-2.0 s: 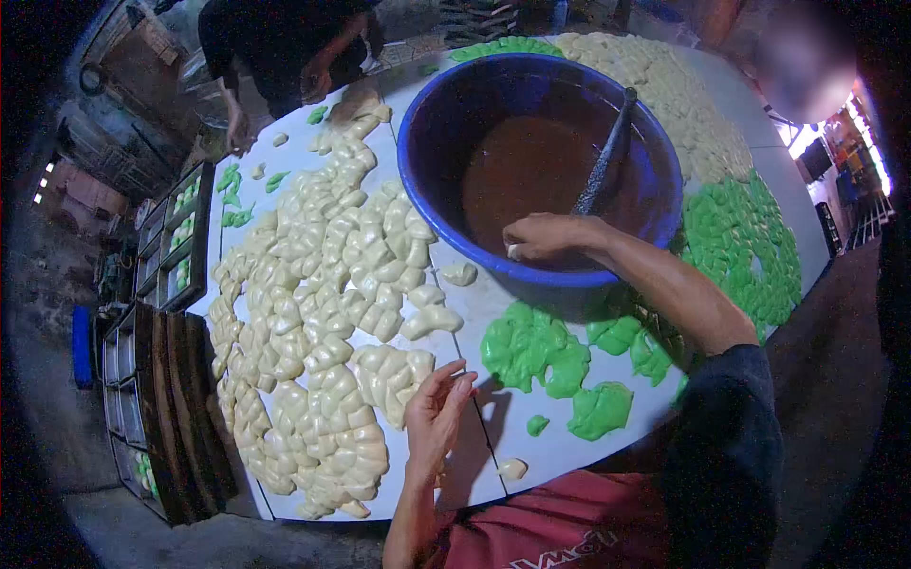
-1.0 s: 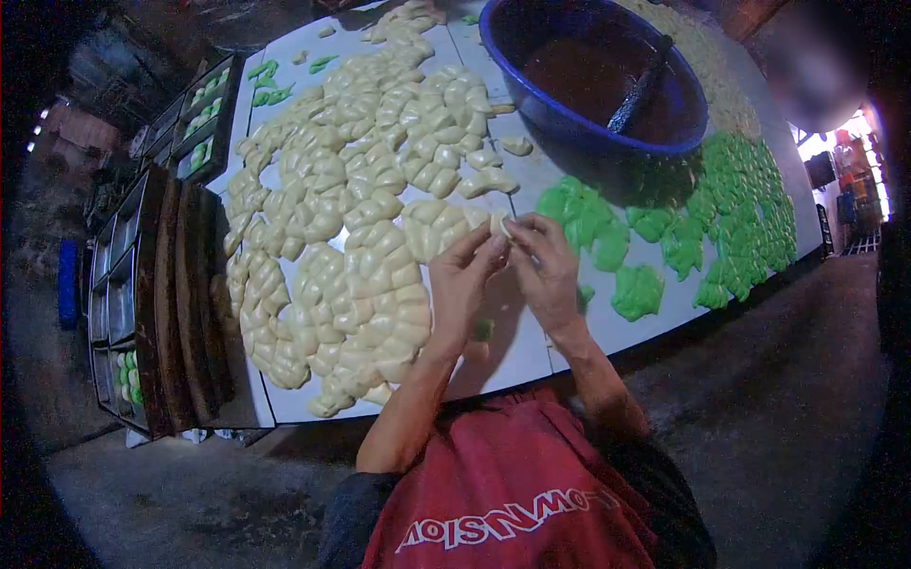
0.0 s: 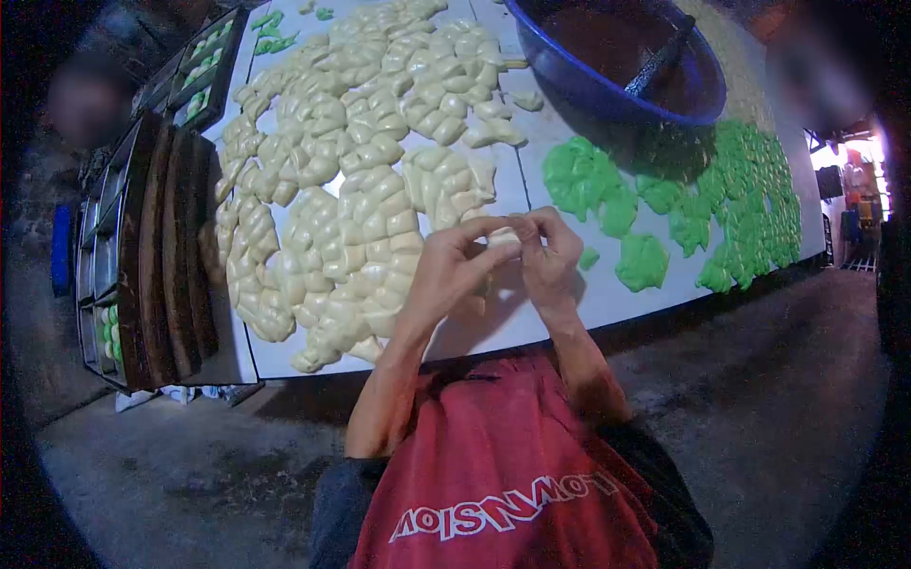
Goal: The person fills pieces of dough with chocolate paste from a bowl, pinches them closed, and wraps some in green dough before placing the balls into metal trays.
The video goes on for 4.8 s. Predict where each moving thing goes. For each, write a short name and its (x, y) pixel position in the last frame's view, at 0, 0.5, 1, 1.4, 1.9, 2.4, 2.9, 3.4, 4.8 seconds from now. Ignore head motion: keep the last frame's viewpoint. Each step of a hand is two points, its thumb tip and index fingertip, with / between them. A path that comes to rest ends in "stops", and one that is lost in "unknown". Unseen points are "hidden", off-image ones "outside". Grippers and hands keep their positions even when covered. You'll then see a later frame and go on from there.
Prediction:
white dough piece: (503, 240) (482, 262) (450, 276) (125, 303) (104, 247) stops
green dough ball: (479, 283) (479, 283) (449, 292) (137, 326) (108, 255) stops
white dough ball: (474, 306) (474, 306) (448, 308) (144, 346) (117, 300) (105, 275) stops
white dough piece: hidden hidden hidden hidden hidden hidden hidden (527, 166) (566, 73)
left hand: (503, 242)/(508, 227) (473, 323)/(441, 276) (470, 298)/(439, 272) (151, 331)/(121, 318) (113, 265)/(110, 259) (99, 274)/(93, 255) (251, 242)/(240, 205) (516, 200)/(499, 147) (538, 157)/(534, 148)
right hand: (508, 224)/(520, 218) (498, 261)/(494, 249) (465, 278)/(452, 272) (132, 297)/(126, 275) (108, 243)/(114, 233) (98, 266)/(98, 260) (501, 175)/(509, 152) (530, 158)/(524, 146) (562, 75)/(563, 76)

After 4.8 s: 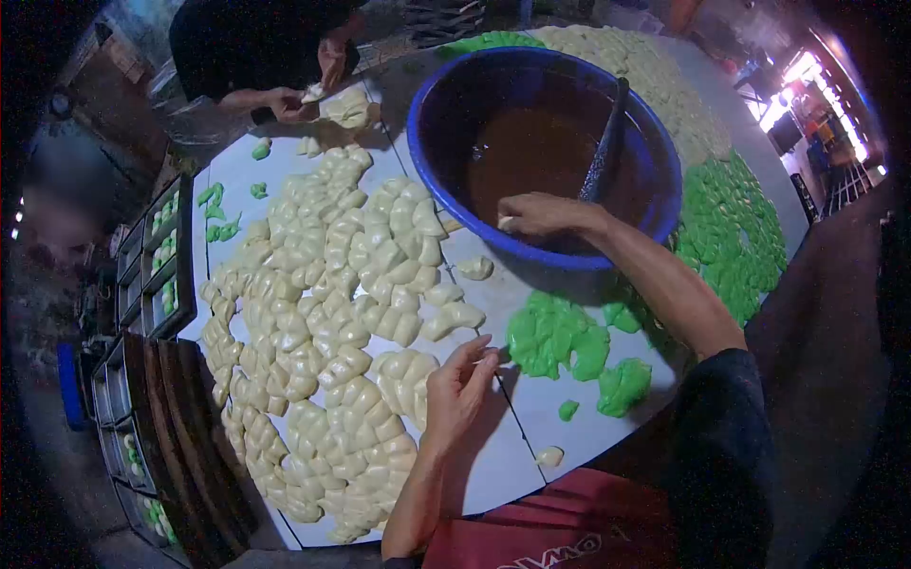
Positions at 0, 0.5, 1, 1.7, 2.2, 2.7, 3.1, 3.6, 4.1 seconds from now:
white dough piece: (507, 222) (541, 244) (488, 383) (472, 415) (474, 431) (494, 449) stops
white dough piece: hidden hidden hidden (436, 330) (436, 330) (436, 330) (436, 330) (479, 342) (530, 370)
left hand: (494, 359)/(489, 339) (508, 310)/(521, 295) (466, 393)/(470, 375) (474, 439)/(477, 414) (487, 447)/(483, 426) (431, 448)/(421, 431) (434, 381)/(425, 360) (453, 347)/(453, 332) (454, 357)/(442, 327)
right hand: (502, 231)/(505, 225) (537, 202)/(528, 210) (483, 409)/(492, 369) (484, 435)/(484, 415) (482, 420)/(491, 411) (495, 449)/(501, 435) (456, 331)/(465, 310) (464, 361)/(466, 340) (536, 370)/(528, 345)

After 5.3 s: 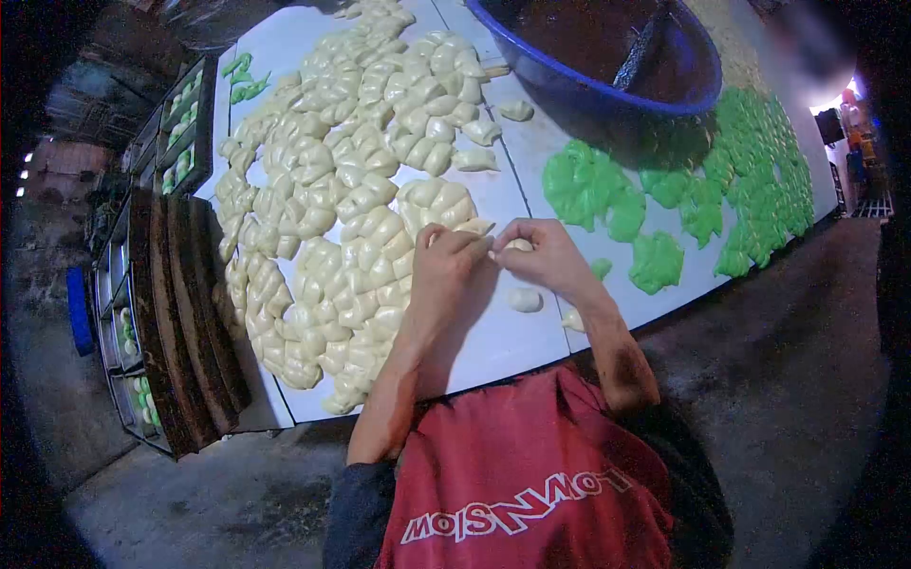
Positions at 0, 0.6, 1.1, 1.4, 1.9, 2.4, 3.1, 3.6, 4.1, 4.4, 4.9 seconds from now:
white dough piece: (515, 249) (525, 229) (591, 198) (596, 38) (546, 73) (606, 59) (517, 189) (522, 206) (518, 235) (521, 264) (537, 251)
left hand: (487, 269)/(489, 241) (522, 245)/(516, 227) (621, 225)/(575, 136) (579, 182)/(565, 157) (514, 188)/(506, 175) (573, 97)/(585, 101) (513, 191)/(513, 177) (519, 213)/(519, 199) (525, 241)/(522, 227) (507, 239)/(509, 234) (526, 273)/(532, 245)
right hand: (503, 257)/(502, 253) (529, 230)/(523, 214) (615, 180)/(600, 169) (592, 21)/(587, 24) (549, 76)/(546, 77) (611, 26)/(596, 28) (521, 209)/(522, 194) (525, 230)/(532, 200) (524, 216)/(532, 199) (530, 275)/(530, 255) (589, 248)/(591, 237)

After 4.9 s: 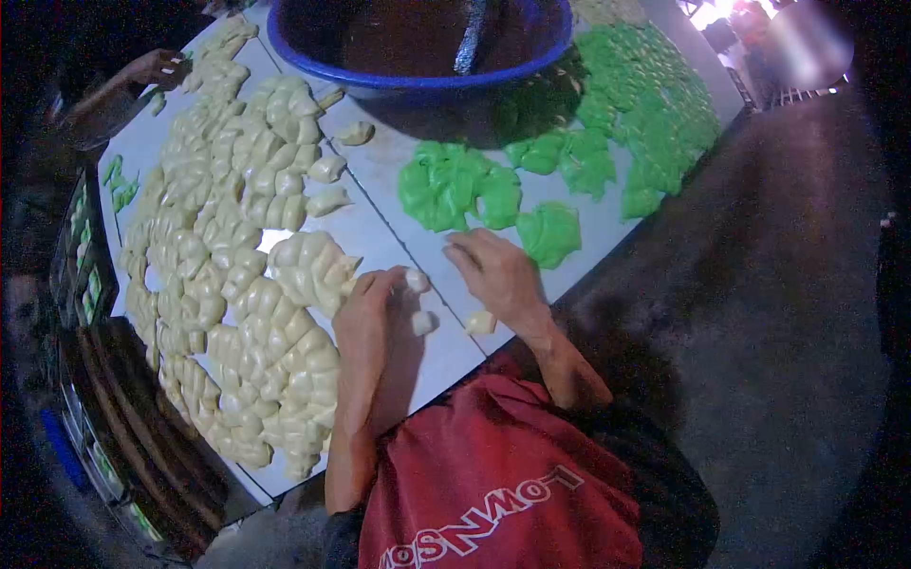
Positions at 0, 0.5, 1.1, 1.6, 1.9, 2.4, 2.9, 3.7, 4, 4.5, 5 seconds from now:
green dough piece: (498, 206) (498, 187) (530, 179) (529, 186) (538, 203) (550, 208) (583, 212) (553, 184) (508, 179) (406, 99) (359, 91)
left hand: (403, 301)/(400, 270) (466, 229)/(461, 199) (515, 193)/(509, 178) (512, 196)/(512, 180) (509, 201)/(513, 198) (507, 214)/(518, 195) (553, 234)/(557, 209) (560, 234)/(538, 173) (504, 201)/(476, 153) (462, 127)/(422, 102) (360, 204)/(355, 190)
right hand: (458, 253)/(459, 240) (513, 205)/(510, 192) (538, 178)/(532, 169) (529, 193)/(528, 178) (542, 199)/(533, 189) (567, 221)/(562, 194) (581, 222)/(576, 206) (569, 186)/(551, 162) (517, 184)/(521, 163) (400, 63)/(393, 64) (367, 95)/(364, 93)

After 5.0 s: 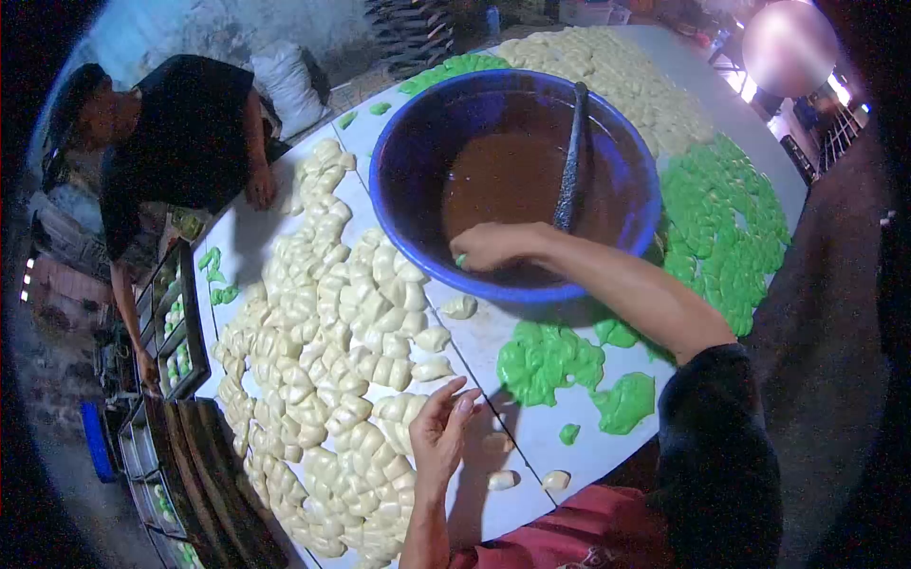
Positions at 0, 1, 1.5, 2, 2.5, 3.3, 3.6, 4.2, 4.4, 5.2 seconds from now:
white dough piece: (503, 479) (503, 479) (503, 479) (503, 479) (503, 479) (500, 474) (463, 492) (154, 522) (184, 509) hidden
white dough piece: (497, 444) (497, 444) (497, 444) (497, 444) (497, 444) (488, 448) (456, 469) (144, 506) (169, 493) hidden
green dough piece: (461, 260) (469, 418) (462, 453) (475, 464) (495, 466) (488, 469) (446, 495) (149, 519) (174, 502) hidden
left hand: (466, 399)/(461, 379) (461, 416)/(459, 395) (450, 427)/(459, 409) (485, 464)/(489, 445) (460, 472)/(447, 448) (511, 474)/(469, 451) (465, 493)/(432, 472) (159, 521)/(151, 510) (178, 505)/(170, 488) (160, 529)/(138, 506)
right hand: (470, 272)/(466, 264) (477, 424)/(466, 396) (476, 452)/(467, 429) (481, 441)/(494, 436) (509, 462)/(510, 450) (494, 454)/(489, 440) (455, 473)/(453, 462) (138, 506)/(140, 495) (165, 483)/(164, 475) (257, 450)/(257, 420)

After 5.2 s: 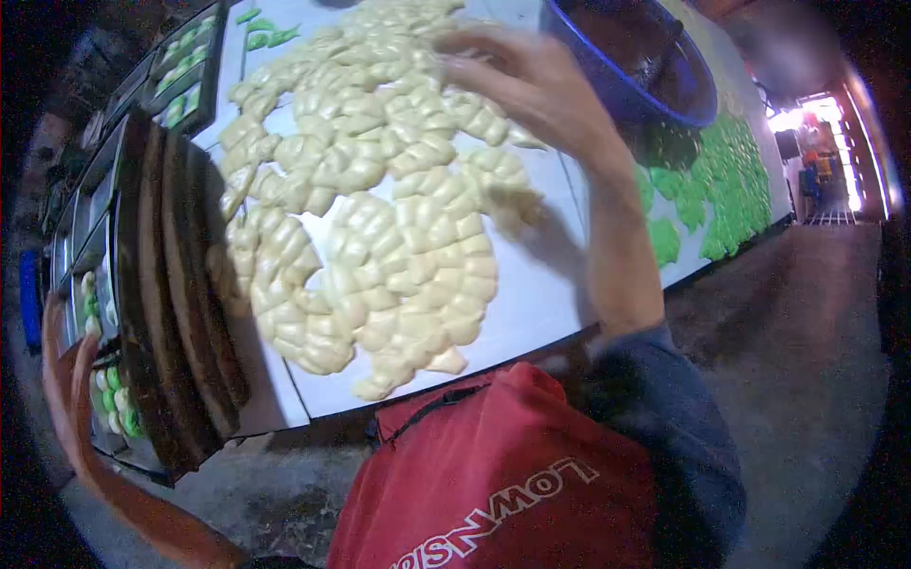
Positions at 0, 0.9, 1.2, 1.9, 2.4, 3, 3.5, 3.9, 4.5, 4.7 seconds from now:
white dough piece: hidden (555, 150) (580, 187) (634, 157) (594, 90) (660, 77) (596, 173) (568, 205) (586, 224) (575, 229)
left hand: (80, 338)/(57, 299) (549, 185)/(520, 165) (584, 175)/(572, 171) (661, 183)/(630, 141) (586, 153)/(573, 143) (640, 111)/(632, 109) (585, 161)/(581, 160) (580, 180)/(569, 176) (589, 216)/(589, 204) (593, 235)/(586, 220)
right hand: (449, 69)/(443, 50) (558, 147)/(554, 134) (588, 177)/(574, 174) (668, 133)/(656, 125) (600, 88)/(595, 87) (673, 57)/(661, 54) (603, 187)/(611, 157) (577, 194)/(570, 186) (592, 216)/(603, 205) (583, 216)/(590, 211)

